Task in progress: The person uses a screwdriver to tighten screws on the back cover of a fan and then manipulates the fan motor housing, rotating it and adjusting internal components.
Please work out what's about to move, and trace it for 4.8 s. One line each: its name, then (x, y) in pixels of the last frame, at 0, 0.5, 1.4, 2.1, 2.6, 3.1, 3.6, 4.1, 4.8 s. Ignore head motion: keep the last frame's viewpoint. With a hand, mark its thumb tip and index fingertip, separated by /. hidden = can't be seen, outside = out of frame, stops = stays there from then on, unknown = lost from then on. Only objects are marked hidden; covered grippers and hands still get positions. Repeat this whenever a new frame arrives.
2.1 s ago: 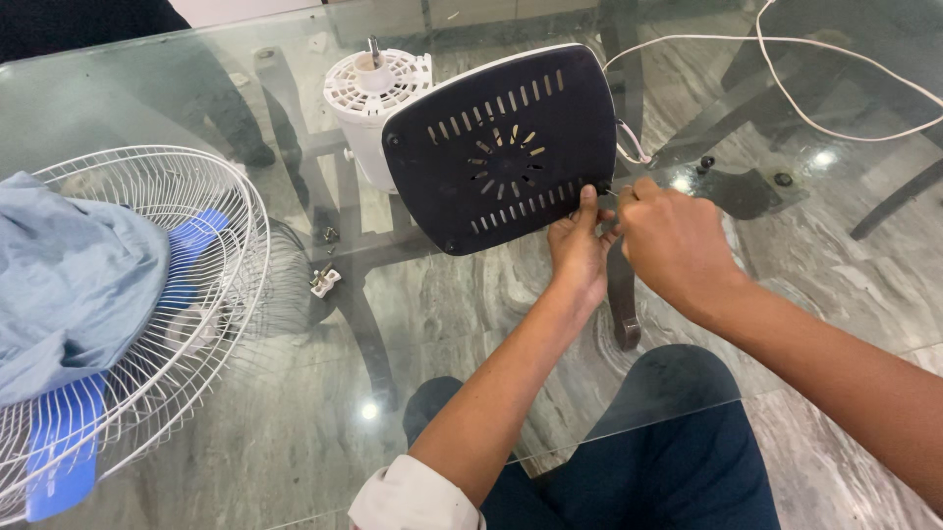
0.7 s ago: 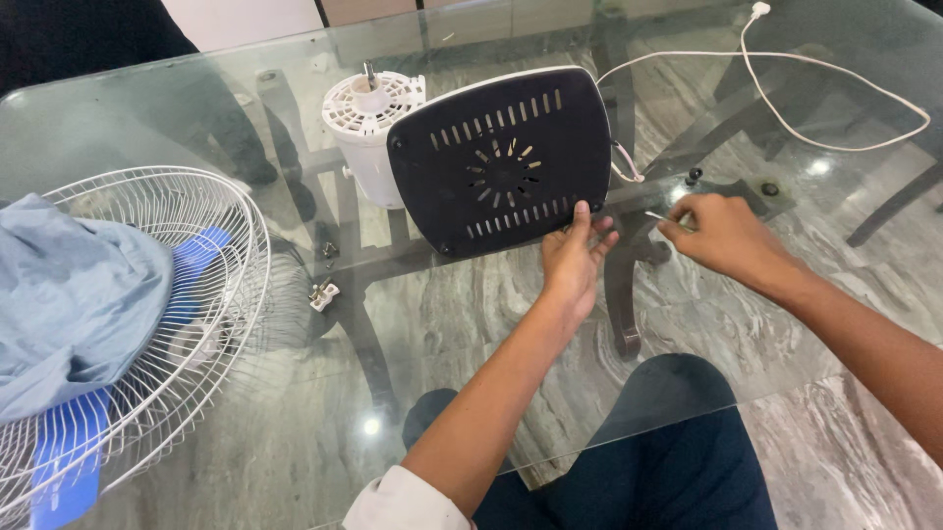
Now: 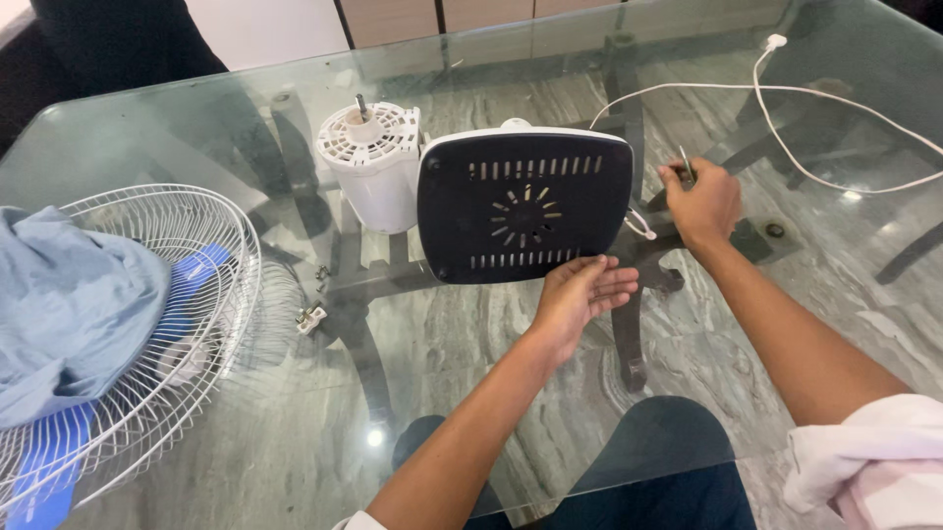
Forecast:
green-handled screwdriver: (688, 169) (685, 160) (668, 171) (662, 189) (657, 182) (659, 174) (663, 171) (668, 178) (674, 188)
left hand: (599, 256)/(617, 263) (620, 275)/(623, 271) (615, 226)/(623, 198) (592, 149)/(597, 134) (590, 152)/(600, 136) (592, 154)/(602, 138) (597, 161)/(604, 135) (611, 158)/(611, 143) (606, 159)/(610, 142)
right hand: (661, 171)/(674, 168) (634, 167)/(649, 161) (623, 167)/(624, 154) (618, 174)/(667, 125) (617, 171)/(668, 103) (619, 169)/(666, 81) (618, 158)/(658, 87) (633, 174)/(644, 122) (663, 199)/(673, 170)

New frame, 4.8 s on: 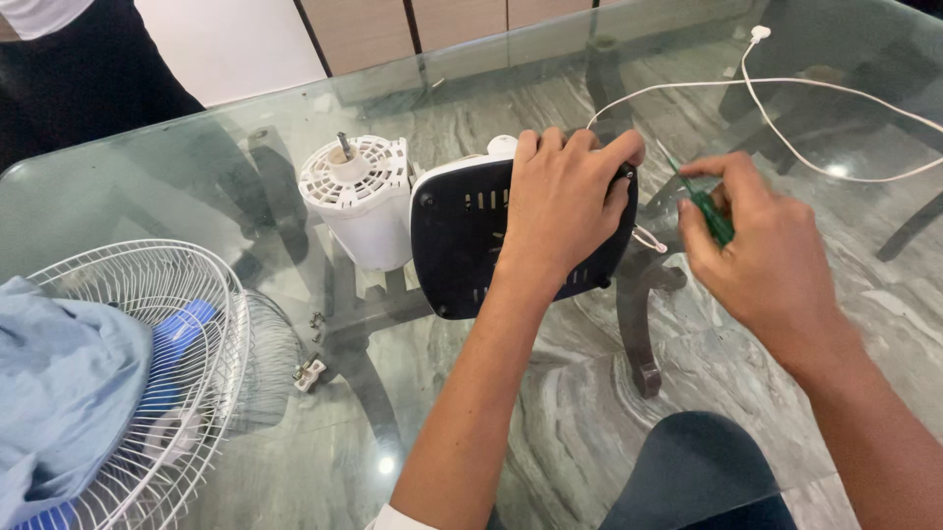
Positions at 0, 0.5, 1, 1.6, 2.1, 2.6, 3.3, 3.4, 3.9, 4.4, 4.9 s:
green-handled screwdriver: (698, 200) (672, 225) (672, 222) (663, 217) (660, 201) (646, 189) (638, 184) (635, 184) (662, 225) stops
left hand: (621, 176)/(624, 158) (616, 174)/(619, 156) (617, 174)/(620, 156) (618, 174)/(620, 155) (617, 173)/(619, 154) (617, 176)/(618, 154) (614, 176)/(618, 155) (615, 176)/(618, 157) (611, 175)/(613, 156) (611, 176)/(610, 160) (609, 180)/(606, 163)
right hand: (687, 213)/(695, 182) (653, 230)/(660, 206) (656, 226)/(657, 202) (649, 214)/(656, 204) (647, 216)/(664, 195) (661, 195)/(671, 189) (646, 194)/(650, 196) (643, 196)/(652, 187) (640, 192)/(637, 202) (630, 210)/(640, 202) (626, 184)/(620, 216)

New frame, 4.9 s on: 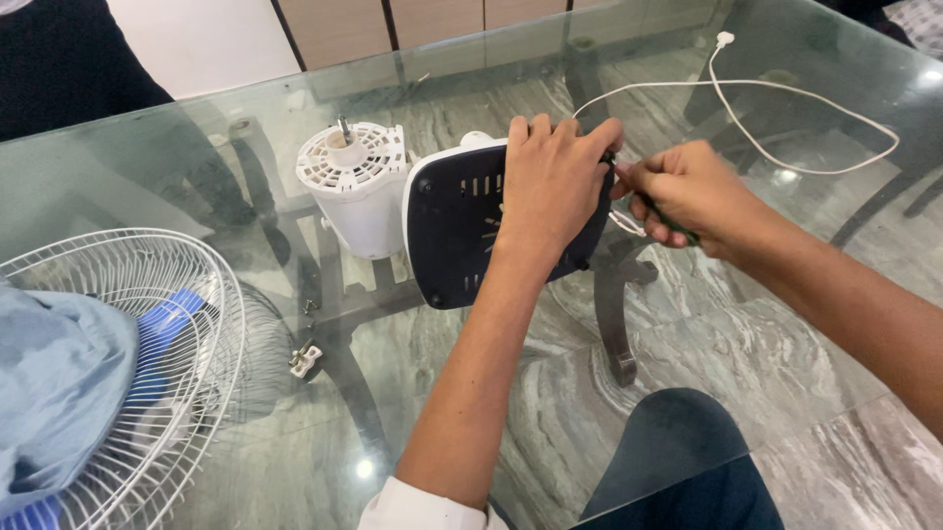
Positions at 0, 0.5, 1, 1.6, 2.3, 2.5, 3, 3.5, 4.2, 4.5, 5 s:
green-handled screwdriver: (656, 211) (657, 200) (624, 171) (649, 199) (615, 172) (656, 190) (617, 169) (658, 201) (659, 207) (659, 209) (655, 201)
left hand: (605, 162)/(602, 145) (601, 162)/(599, 145) (602, 161)/(601, 143) (599, 161)/(598, 145) (592, 153)/(593, 146) (592, 154)/(592, 149) (594, 156)/(595, 143) (592, 150)/(590, 147) (579, 151)/(588, 136) (590, 146)/(587, 144) (591, 152)/(586, 148)
right hand: (619, 167)/(613, 199) (628, 183)/(630, 180) (622, 181)/(633, 173) (623, 173)/(627, 179) (620, 173)/(622, 174) (618, 158)/(608, 173) (621, 185)/(624, 171) (615, 156)/(610, 164) (614, 179)/(622, 162) (605, 161)/(598, 174) (607, 156)/(600, 166)

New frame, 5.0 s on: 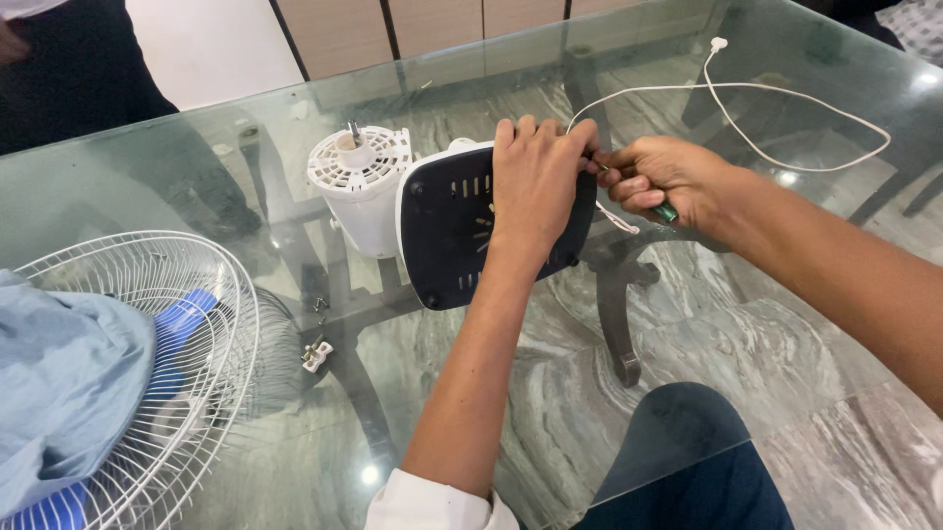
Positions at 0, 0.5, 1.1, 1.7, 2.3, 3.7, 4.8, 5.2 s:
white fan stand with black base cover: (497, 221) (502, 223) (629, 203) (634, 190) (726, 183) (693, 152) stops
green-handled screwdriver: (651, 200) (640, 217) (706, 233) (704, 218) hidden hidden hidden hidden
white fan motor housing: (359, 188) (359, 188) (359, 188) (359, 188) (359, 188) (359, 188) (418, 197) (468, 265)
left hand: (588, 153)/(583, 149) (586, 153)/(587, 137) (596, 136)/(574, 117) (561, 212)/(549, 148) (627, 233)/(587, 180) (569, 349)/(550, 353) (424, 312)/(421, 318) (451, 334)/(372, 290)
right hand: (604, 158)/(597, 168) (585, 242)/(610, 221) (697, 156)/(679, 174) (698, 144)/(688, 172) (733, 136)/(723, 163) (584, 261)/(589, 239) (426, 234)/(424, 147) (496, 314)/(474, 210)

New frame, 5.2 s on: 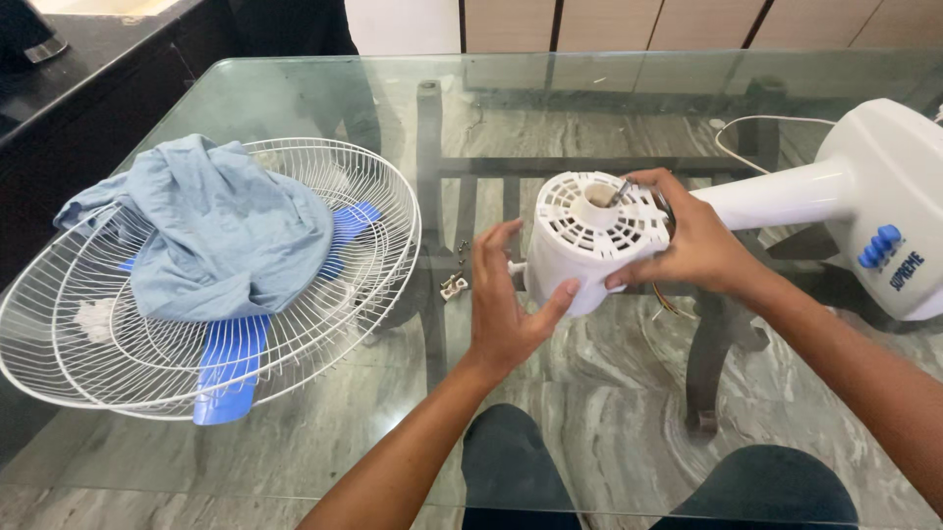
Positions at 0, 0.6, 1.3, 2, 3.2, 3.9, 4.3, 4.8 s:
white fan stand with black base cover: (869, 203) (879, 202) (902, 217) (848, 198) stops
green-handled screwdriver: hidden hidden hidden hidden hidden hidden (751, 282) (725, 356)
white fan motor housing: (589, 243) (596, 261) (582, 260) (603, 265) (599, 263) (605, 269) (624, 251) (612, 239)
left hand: (573, 285)/(518, 224) (600, 316)/(550, 219) (579, 315)/(548, 236) (572, 321)/(535, 231) (460, 263)/(468, 243) (605, 210)/(604, 186) (615, 255)/(613, 238) (653, 301)/(655, 277)
right hand: (616, 284)/(625, 185) (665, 256)/(664, 205) (748, 229)/(741, 201) (678, 237)/(680, 236) (698, 232)/(696, 239) (700, 249)/(711, 230) (692, 264)/(718, 241) (647, 303)/(657, 280)

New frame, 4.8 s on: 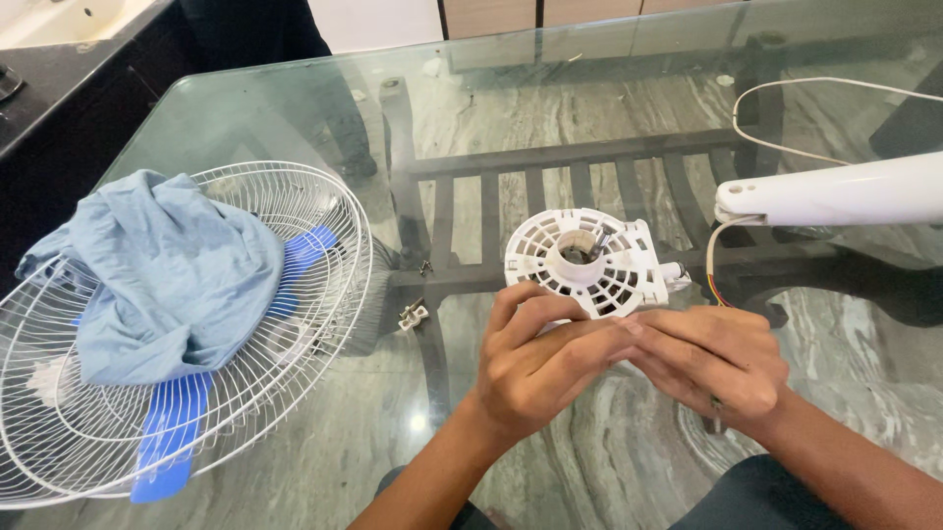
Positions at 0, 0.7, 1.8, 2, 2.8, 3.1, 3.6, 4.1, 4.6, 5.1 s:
white fan motor housing: (584, 272) (580, 294) (539, 267) (541, 278) (609, 303) stops
left hand: (629, 352)/(626, 332) (599, 319)/(537, 216) (470, 228)/(471, 226) (463, 237)/(494, 217) (531, 339)/(534, 282) (536, 322)/(532, 286) (529, 280)/(520, 287) (520, 274)/(520, 287) stops
right hand: (626, 344)/(635, 323) (684, 233)/(682, 242) (627, 303)/(617, 326) (652, 275)/(637, 284) (692, 259)/(690, 253) (705, 260)/(698, 252) (698, 270)/(696, 257) (699, 278)/(697, 259) (699, 267)/(698, 250) (695, 268)/(690, 250)

